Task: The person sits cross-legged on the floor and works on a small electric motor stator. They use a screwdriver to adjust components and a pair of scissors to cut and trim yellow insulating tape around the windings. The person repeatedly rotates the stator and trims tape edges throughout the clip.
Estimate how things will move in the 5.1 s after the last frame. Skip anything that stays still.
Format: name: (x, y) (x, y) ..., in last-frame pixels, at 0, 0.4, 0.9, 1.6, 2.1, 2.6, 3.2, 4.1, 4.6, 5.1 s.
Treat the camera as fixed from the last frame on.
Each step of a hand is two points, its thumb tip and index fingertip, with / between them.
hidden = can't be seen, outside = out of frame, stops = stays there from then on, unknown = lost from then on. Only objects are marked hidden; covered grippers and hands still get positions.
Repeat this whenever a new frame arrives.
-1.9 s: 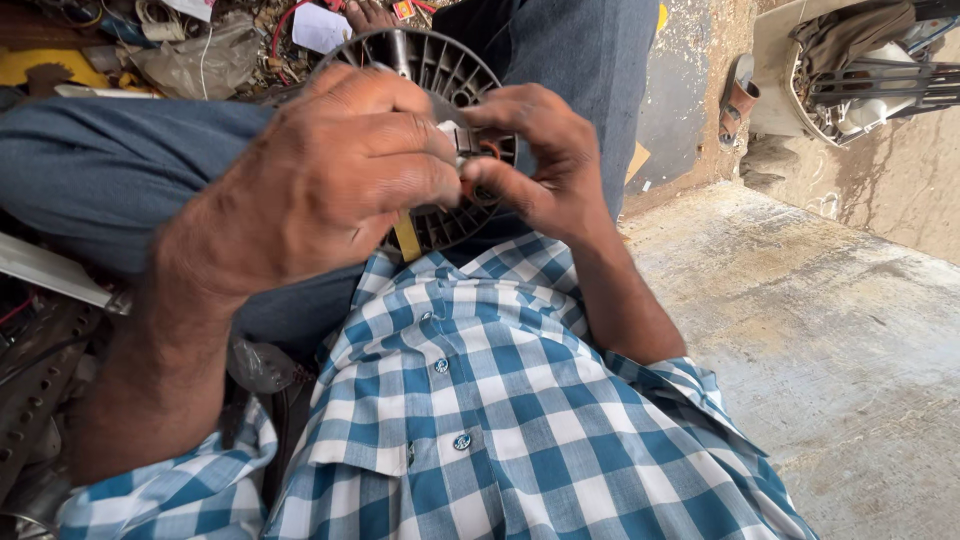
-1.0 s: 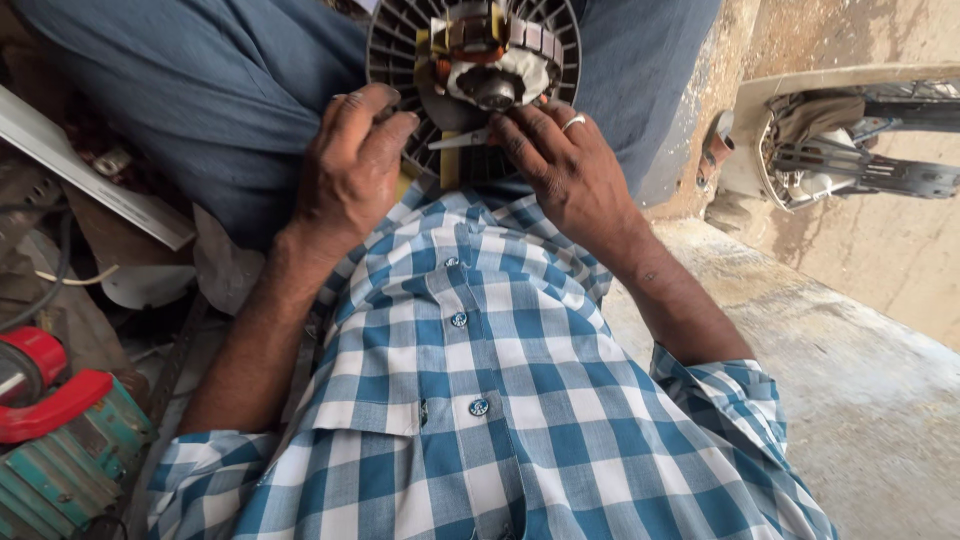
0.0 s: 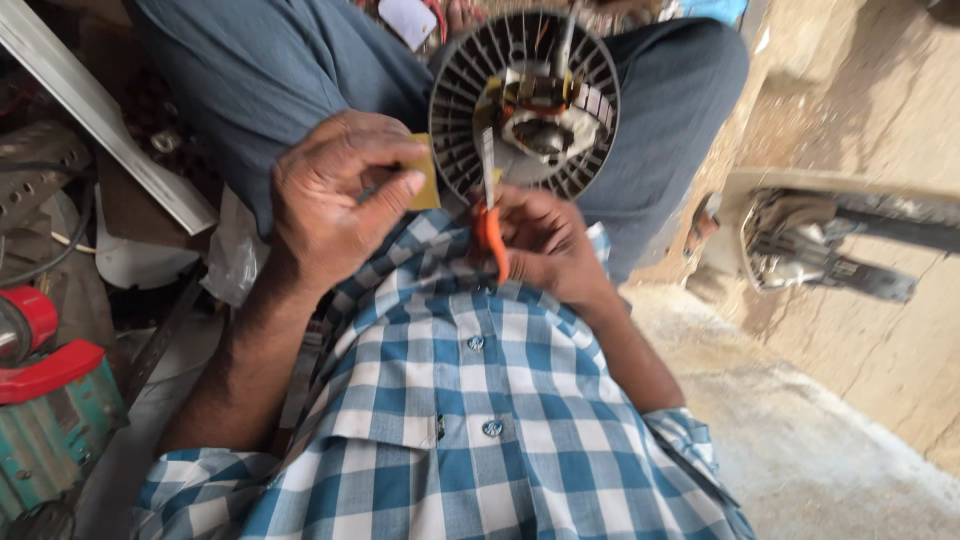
orange-handled scissors: (489, 218) (470, 228) (468, 224) (466, 219) (475, 212) (475, 218) (473, 219) (498, 222) (541, 193) (634, 187)
yellow insulating strip: (423, 171) (443, 132) (447, 130) (445, 123) (465, 147) (452, 126) (459, 134) (475, 177) (437, 155) (529, 180)
left hand: (417, 171)/(414, 154) (450, 145)/(451, 105) (454, 144)/(454, 109) (452, 138)/(452, 102) (470, 165)/(472, 122) (460, 145)/(458, 96) (468, 154)/(469, 115) (476, 199)/(480, 155) (435, 162)/(434, 120) (496, 165)/(486, 147)
right hand: (497, 266)/(484, 194) (483, 283)/(468, 205) (478, 275)/(467, 196) (477, 263)/(468, 193) (486, 258)/(476, 190) (490, 279)/(473, 187) (482, 267)/(476, 191) (486, 258)/(483, 187) (531, 222)/(530, 182) (537, 244)/(555, 195)

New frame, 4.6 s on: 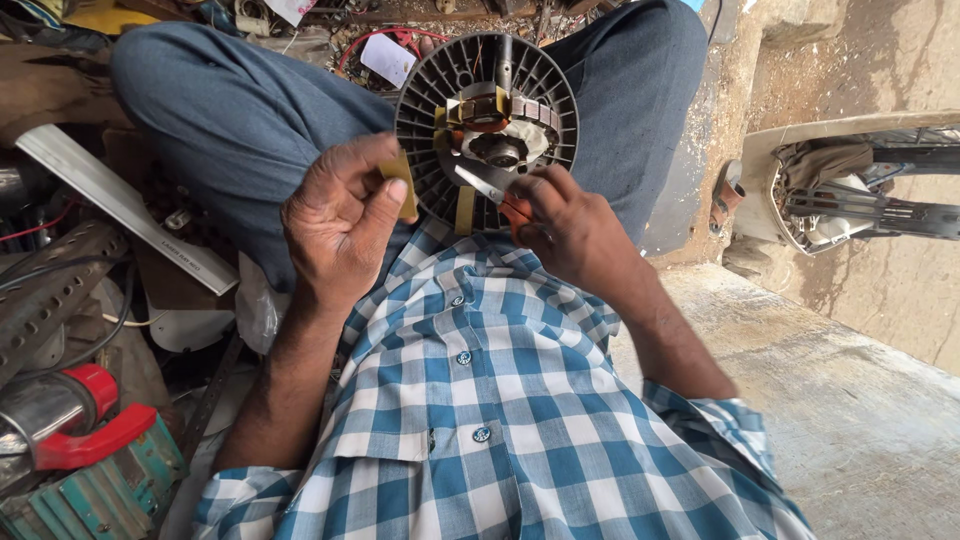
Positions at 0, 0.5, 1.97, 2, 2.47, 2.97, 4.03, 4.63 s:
motor stator with metal shaft: (498, 117) (498, 117) (485, 144) (487, 144) (509, 152) (509, 156) (490, 144) (516, 141)
orange-handled scissors: (504, 198) (541, 185) stops
yellow insulating strip: (401, 183) (494, 184) (509, 138) (508, 139) hidden hidden (482, 120) (482, 120)
left hand: (401, 189)/(390, 153) (455, 180)/(440, 167) (479, 144)/(480, 67) (482, 138)/(487, 60) (510, 136)/(487, 140) (487, 149)/(448, 148) unknown
right hand: (517, 226)/(508, 189) (509, 247)/(518, 198) (492, 180)/(527, 97) (491, 181)/(525, 101) (500, 182)/(519, 104) (496, 186)/(514, 112) (499, 177)/(523, 109) (510, 175)/(534, 122)

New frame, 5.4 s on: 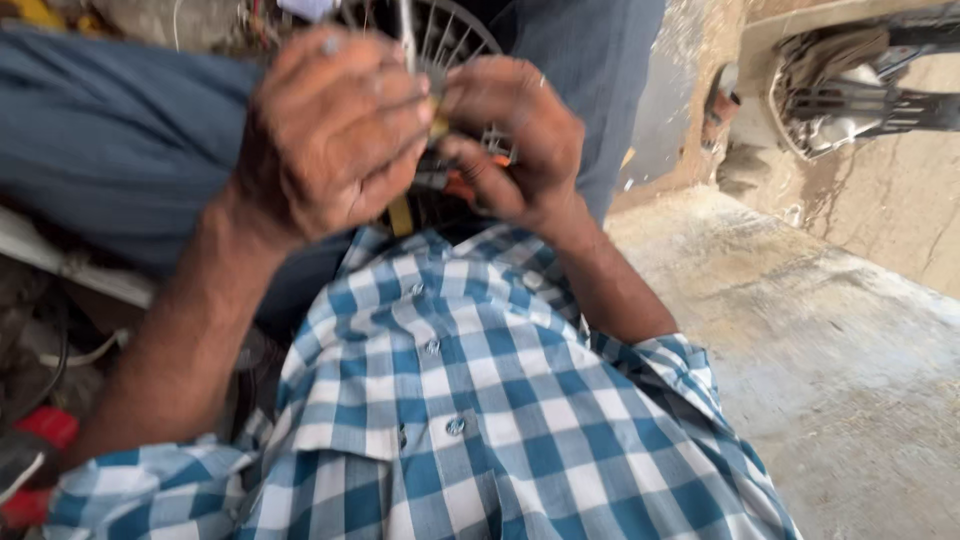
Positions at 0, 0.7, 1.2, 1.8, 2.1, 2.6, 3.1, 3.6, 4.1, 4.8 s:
motor stator with metal shaft: (432, 120) (406, 106) stops
orange-handled scissors: (456, 183) (456, 183) (456, 183) (426, 182) (422, 184) (355, 296) (352, 277) (365, 268) stops
yellow insulating strip: (399, 216) (403, 204) (433, 200) (357, 195) (334, 207) (318, 193) (315, 174) (320, 173) (340, 187) (325, 173)
left hand: (429, 128)/(426, 110) (406, 229)/(395, 211) (401, 194)/(396, 190) (343, 210)/(320, 179) (341, 207)/(323, 183) (341, 188)/(305, 151) (338, 166)/(299, 136) (344, 162)/(306, 131) (363, 182)/(328, 144) (351, 164)/(311, 129)
right hand: (448, 140)/(457, 101) (498, 145)/(501, 104) (474, 208)/(472, 193) (480, 211)/(447, 174) (485, 192)/(449, 153) (450, 294)/(407, 225) (433, 290)/(397, 217) (434, 278)/(403, 210) (436, 270)/(408, 205) (436, 286)/(404, 210)

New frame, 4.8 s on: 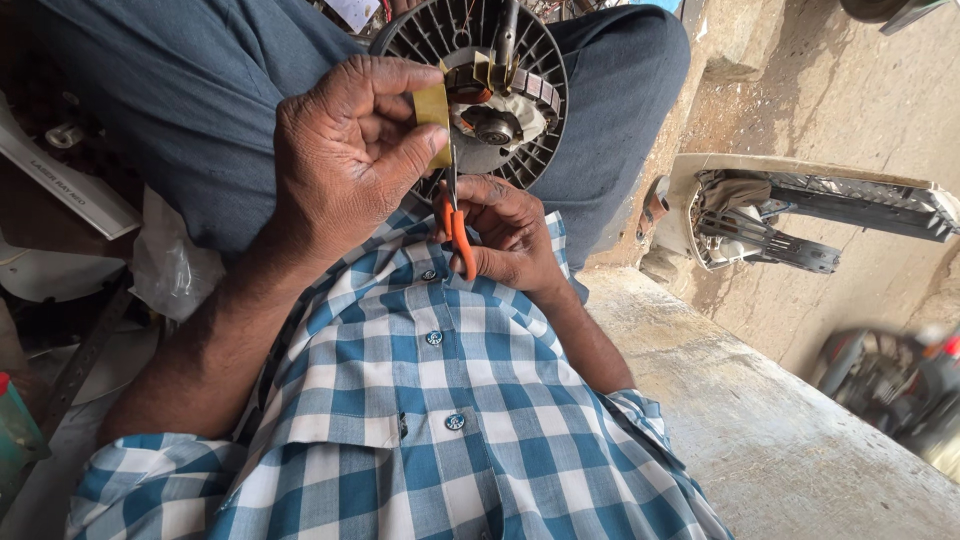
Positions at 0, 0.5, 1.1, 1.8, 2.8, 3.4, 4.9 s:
motor stator with metal shaft: (498, 87) (498, 87) (498, 87) (498, 87) (498, 87) (517, 120) (539, 157)
orange-handled scissors: (454, 213) (454, 207) (468, 196) (481, 179) (527, 195) stops
yellow insulating strip: (432, 120) (438, 128) (455, 151) (470, 144) hidden hidden hidden
left hand: (442, 125)/(430, 79) (444, 131)/(437, 89) (457, 164)/(454, 113) (439, 110)/(431, 96) (529, 174)/(554, 135) (530, 138)/(565, 43) (481, 177)/(481, 163)
right hand: (456, 269)/(451, 189) (452, 255)/(450, 185) (470, 244)/(465, 172) (490, 211)/(485, 190) (534, 193)/(559, 158) (528, 159)/(574, 92) (517, 183)/(525, 115)

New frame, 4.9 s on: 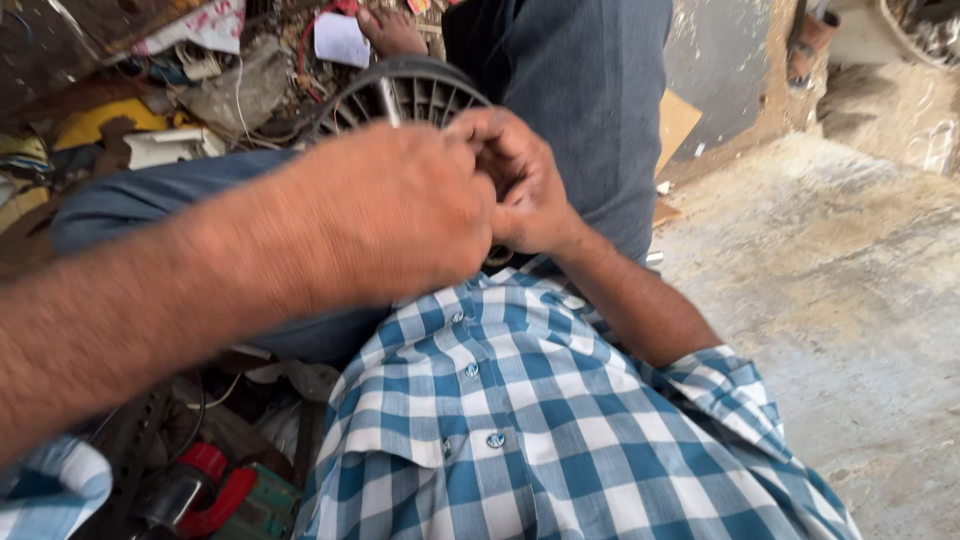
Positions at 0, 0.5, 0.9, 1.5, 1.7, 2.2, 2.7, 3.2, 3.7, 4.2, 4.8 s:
motor stator with metal shaft: (487, 177) (418, 183) (413, 176) (437, 179) (435, 175) (456, 170) (403, 175) (401, 173) (409, 164) (418, 134) (417, 153)
yellow insulating strip: hidden hidden (448, 158) (451, 164) (443, 171) (439, 183) stops
left hand: (431, 235)/(430, 218) (409, 185)/(424, 105) (444, 182)/(420, 107) (444, 192)/(433, 169) (446, 187)/(431, 176) (463, 182)/(444, 179) (351, 184)/(327, 157) (402, 179)/(382, 176) (415, 175)/(398, 159) (406, 140)/(399, 111) (420, 143)/(399, 109)
right hand: (469, 222)/(454, 145) (450, 208)/(454, 141) (464, 181)/(458, 153) (478, 184)/(486, 127) (457, 188)/(458, 163) (479, 164)/(480, 133) (449, 159)/(450, 146) (449, 151)/(451, 135) (456, 148)/(454, 135) (449, 81)/(444, 66) (440, 66)/(430, 44)

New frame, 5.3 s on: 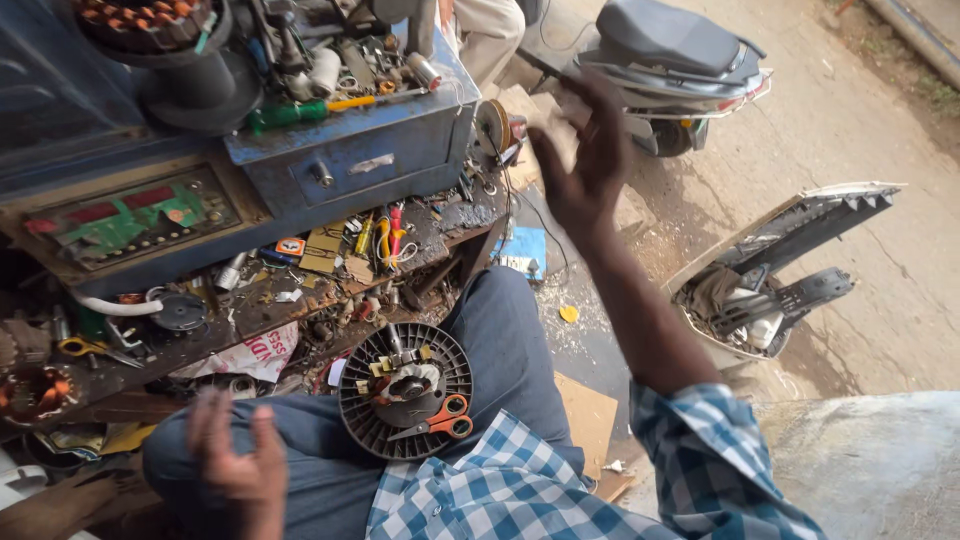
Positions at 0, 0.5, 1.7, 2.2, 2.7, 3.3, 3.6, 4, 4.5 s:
motor stator with metal shaft: (403, 369) (403, 369) (403, 369) (403, 369) (404, 374) (409, 381) (419, 383) stops
left hand: (266, 402)/(229, 388) (245, 399)/(215, 391) (238, 419)/(215, 409) (244, 419)/(222, 409) (402, 408)/(369, 379) (405, 401)/(372, 376) (392, 357)/(382, 366) (413, 354)/(410, 349) (397, 399)/(388, 398)
right hand: (529, 141)/(568, 93) (551, 89)/(569, 89) (351, 378)/(352, 396) (421, 349)/(408, 360) (407, 351)/(385, 357) (420, 343)/(414, 342) (399, 319)/(401, 315) (466, 382)/(465, 376) (416, 321)/(414, 318)

